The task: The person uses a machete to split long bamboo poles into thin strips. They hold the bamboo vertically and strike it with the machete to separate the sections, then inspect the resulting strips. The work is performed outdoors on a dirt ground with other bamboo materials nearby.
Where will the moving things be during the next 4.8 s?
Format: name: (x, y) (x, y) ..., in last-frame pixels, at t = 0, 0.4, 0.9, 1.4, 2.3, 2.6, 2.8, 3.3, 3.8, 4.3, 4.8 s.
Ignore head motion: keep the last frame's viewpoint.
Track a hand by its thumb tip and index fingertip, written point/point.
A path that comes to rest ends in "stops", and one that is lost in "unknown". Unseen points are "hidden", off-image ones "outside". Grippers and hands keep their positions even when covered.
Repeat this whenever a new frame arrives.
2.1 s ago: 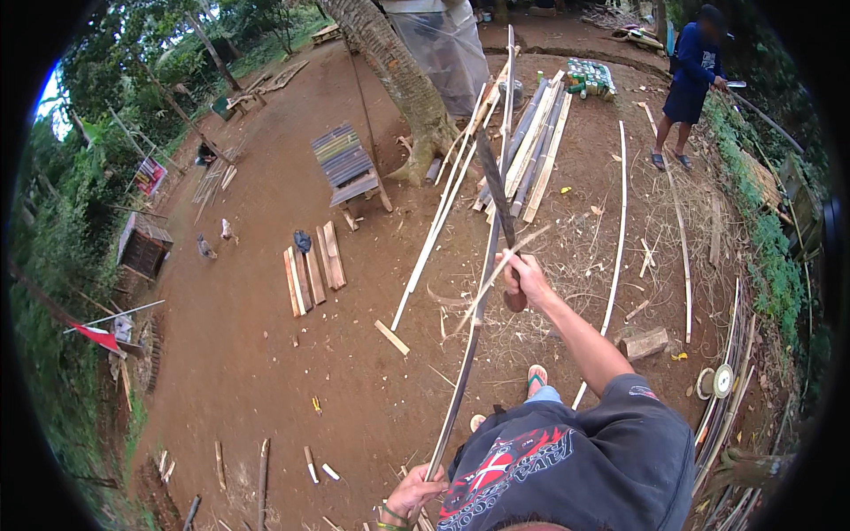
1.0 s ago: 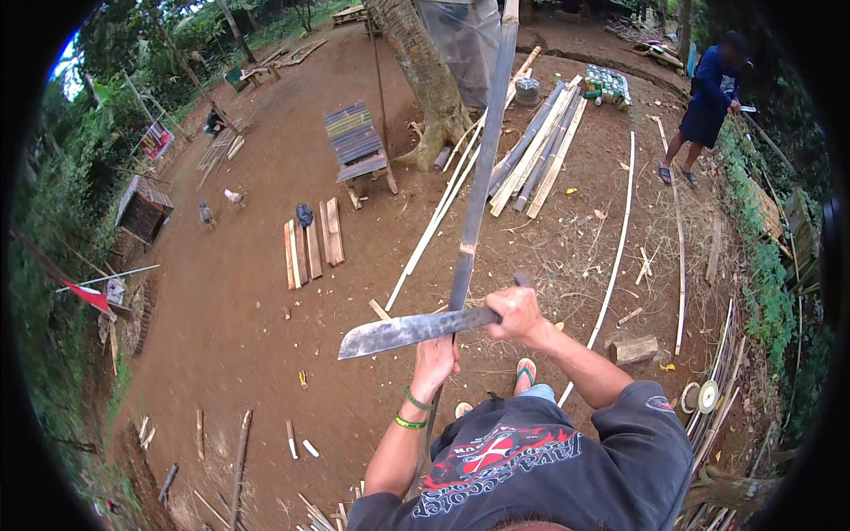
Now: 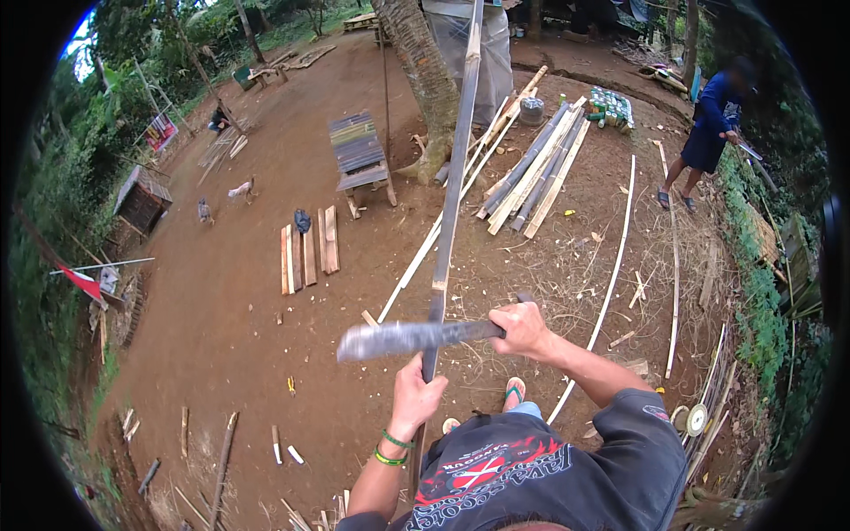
machete: (436, 335) (447, 326) (513, 199) (462, 267) (483, 218) (604, 167) (548, 232) (514, 282) (444, 343) (485, 242) (546, 174)
long split bamboo strip: (446, 239) (462, 237) (468, 242) (444, 233) (455, 232) (452, 224) (448, 223) (470, 242) (479, 245) (490, 253) (482, 239)
left hand: (440, 380)/(434, 377) (438, 389)/(428, 387) (432, 417)/(425, 416) (422, 415)/(419, 412) (427, 437)/(419, 437) (419, 427)/(407, 430) (418, 411)/(404, 416) (442, 388)/(433, 390) (448, 365)/(443, 371) (432, 393)/(429, 397) (420, 411)/(417, 414)
right hand: (495, 328)/(504, 328) (502, 301)/(506, 303) (552, 245)/(557, 256) (520, 283)/(527, 289) (540, 206)/(545, 207) (589, 193)/(588, 206) (546, 273)/(548, 282) (518, 321)/(530, 333) (501, 345)/(511, 340) (541, 267)/(543, 275) (588, 210)/(589, 214)

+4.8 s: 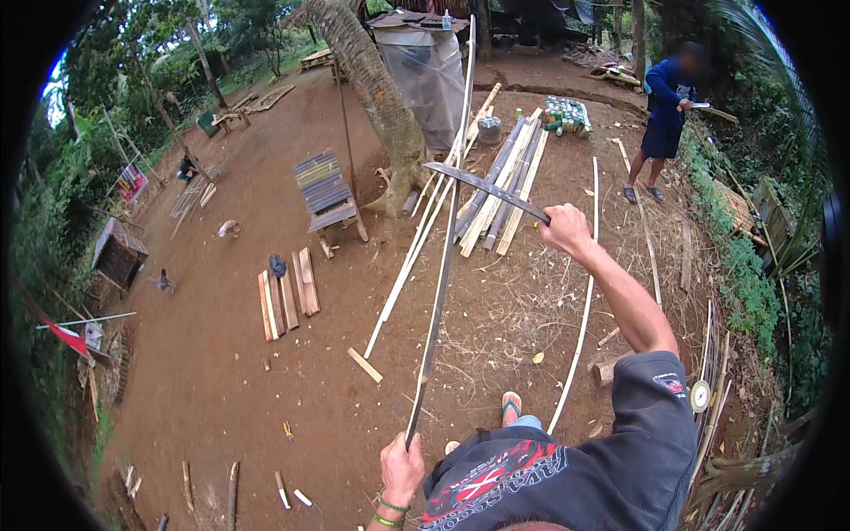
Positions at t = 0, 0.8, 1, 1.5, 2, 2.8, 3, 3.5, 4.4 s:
machete: (498, 192) (497, 181) (448, 291) (564, 238) (492, 307) (428, 273) (423, 359) (414, 347) (483, 213)
long split bamboo strip: (445, 265) (440, 268) (430, 273) (442, 278) (415, 266) (412, 278) (405, 276) (418, 288) (450, 296)
left hand: (415, 439)/(412, 442) (414, 448)/(410, 454) (409, 446)/(405, 453) (417, 452)/(414, 456) (422, 405)/(405, 415) (424, 406)/(416, 428) (429, 411)/(421, 432) (432, 431)/(427, 446) (441, 457)/(434, 469)
right hand: (543, 219)/(545, 223) (537, 213)/(540, 221) (503, 284)/(511, 285) (558, 240)/(561, 244) (508, 345)/(515, 348) (484, 294)/(493, 298) (469, 324)/(475, 323) (463, 325)/(469, 322) (525, 234)/(527, 233)

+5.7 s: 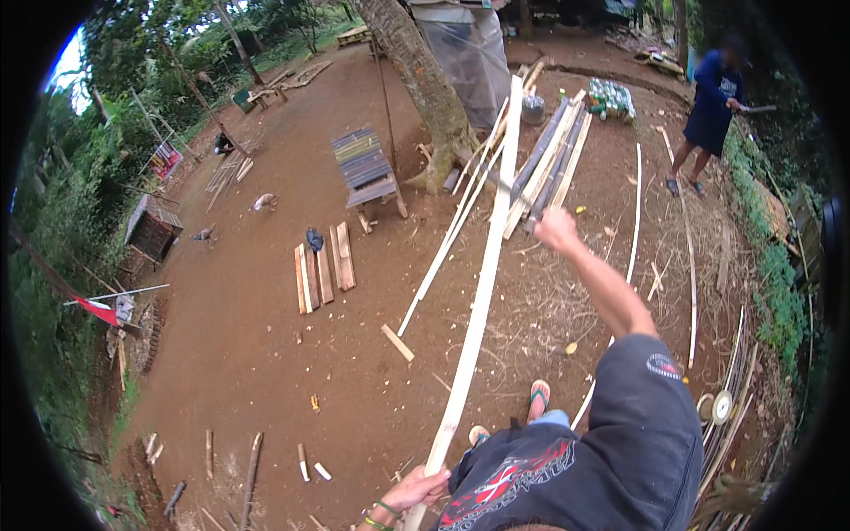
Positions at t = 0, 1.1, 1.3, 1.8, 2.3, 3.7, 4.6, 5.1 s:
machete: (507, 189) (566, 238) (521, 239) (461, 374) (461, 238) (504, 244) (507, 245) (489, 308)
long split bamboo strip: (486, 285) (462, 303) (452, 303) (440, 300) (433, 298) (483, 287) (507, 289) (530, 262)
left hand: (447, 471)/(437, 483) (440, 455)/(431, 460) (443, 445)/(437, 453) (445, 429)/(432, 434) (447, 435)/(435, 433) (435, 484)/(418, 481) (455, 429)/(454, 429) (491, 353)/(491, 373)
right hand: (531, 234)/(533, 235) (563, 250)/(564, 250) (553, 280)/(555, 283) (509, 340)/(510, 330) (501, 289)/(509, 294) (513, 282)/(516, 296) (495, 320)/(505, 329) (533, 334)/(548, 332)

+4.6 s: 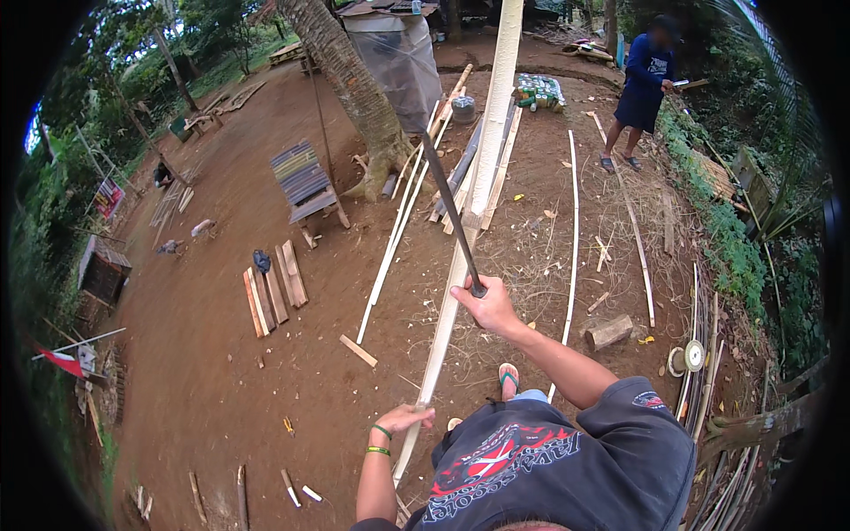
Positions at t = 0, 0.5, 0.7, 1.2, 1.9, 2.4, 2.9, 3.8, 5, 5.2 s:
machete: (454, 219) (446, 282) (465, 293) (482, 202) (519, 146) (503, 140) (474, 170) (460, 208) (457, 181) (475, 155)
long split bamboo strip: (460, 265) (478, 234) (482, 228) (467, 234) (485, 226) (470, 213) (452, 219) (439, 219) (460, 206) (466, 216)
left hand: (434, 414)/(432, 416) (454, 326)/(459, 347) (456, 326)/(457, 343) (462, 316)/(461, 339) (458, 359)/(455, 375) (452, 368)/(448, 386) (455, 350)/(458, 368) (452, 321)/(456, 333) (465, 341)/(466, 352) (466, 362)/(467, 374)
right hand: (453, 291)/(465, 299) (492, 300)/(506, 297) (519, 278)/(527, 275) (526, 216)/(535, 222) (544, 184)/(546, 190) (541, 165)/(541, 169) (519, 193)/(519, 198) (512, 219)/(515, 222) (507, 192)/(509, 195) (520, 172)/(523, 178)

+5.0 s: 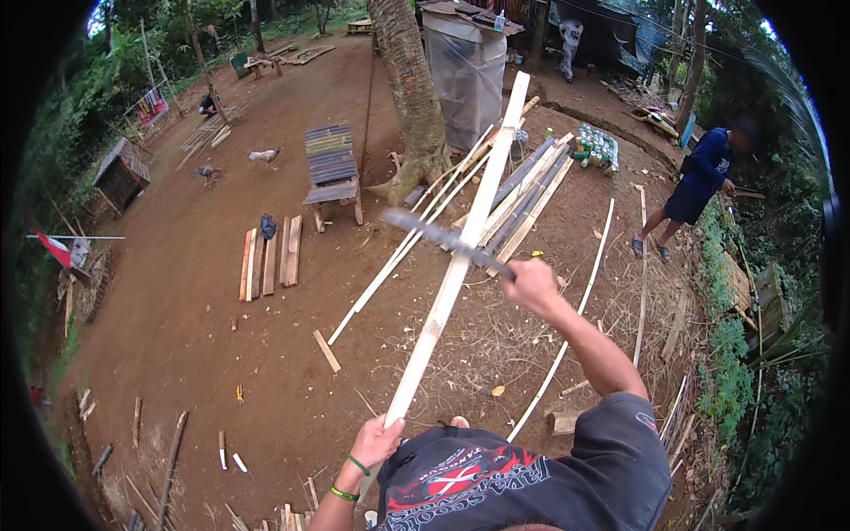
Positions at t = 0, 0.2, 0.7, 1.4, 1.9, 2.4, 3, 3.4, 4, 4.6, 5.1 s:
machete: (461, 247) (492, 222) (455, 290) (389, 308) (423, 280) (416, 303) (469, 262) (445, 301) (481, 259) (374, 367) (343, 365)
long split bamboo strip: (452, 279) (454, 292) (422, 311) (380, 350) (384, 355) (385, 347) (402, 333) (397, 335) (398, 352) (363, 350) (348, 322)
left hand: (402, 421)/(399, 431) (395, 441)/(392, 451) (359, 445)/(373, 455) (344, 437)/(348, 451) (336, 446)/(338, 462) (332, 452)/(332, 467) (325, 464)/(325, 478) (320, 477)/(320, 484) (321, 471)/(322, 485) (320, 441)/(324, 463) (317, 430)/(326, 454)
right hand: (510, 279)/(512, 281) (535, 259)/(536, 265) (496, 316)/(500, 315) (433, 351)/(442, 355) (454, 344)/(457, 348) (464, 346)/(468, 351) (501, 304)/(505, 305) (483, 328)/(485, 327) (504, 293)/(510, 295) (406, 400)/(414, 398) (384, 395)/(392, 394)

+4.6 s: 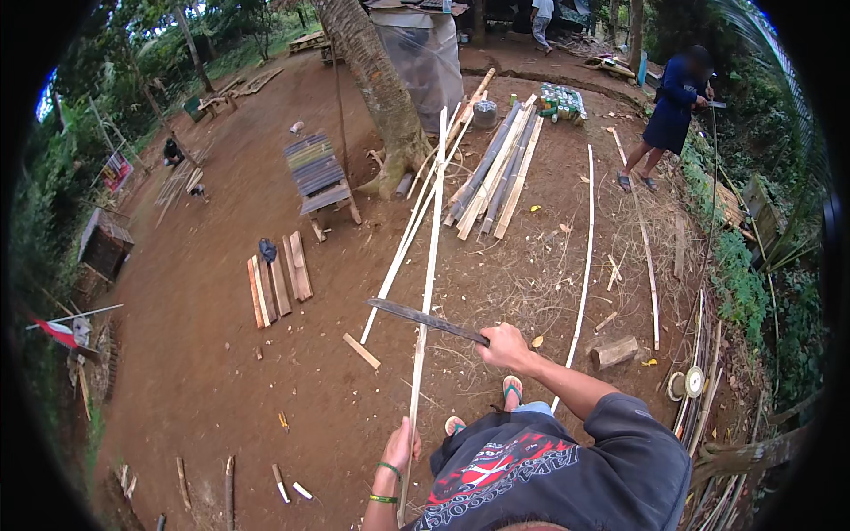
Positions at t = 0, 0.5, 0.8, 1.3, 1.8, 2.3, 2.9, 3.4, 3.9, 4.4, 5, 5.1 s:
machete: (441, 325) (416, 326) (410, 299) (437, 302) (483, 309) (550, 362) (596, 400) (549, 299) (487, 307) (496, 309) (500, 288) (507, 298)
long split bamboo strip: (425, 312) (407, 286) (418, 293) (421, 278) (398, 254) (384, 246) (391, 251) (408, 249) (415, 239) stops
left hand: (406, 418)/(415, 442) (404, 405)/(417, 430) (410, 395)/(430, 414) (406, 379)/(431, 392) (399, 362)/(417, 371) (374, 358)/(395, 375) (385, 352)/(408, 370) (405, 354)/(421, 370) (424, 351)/(428, 366) stops
right hand: (481, 346)/(487, 344) (465, 341)/(471, 339) (456, 330)/(464, 332) (477, 336)/(489, 340) (500, 350)/(512, 356) (601, 434)/(604, 437) (592, 443)/(597, 447) (560, 348)/(566, 352) (519, 350)/(526, 351) (521, 356)/(531, 359) (502, 346)/(513, 350) (506, 349)/(517, 354)

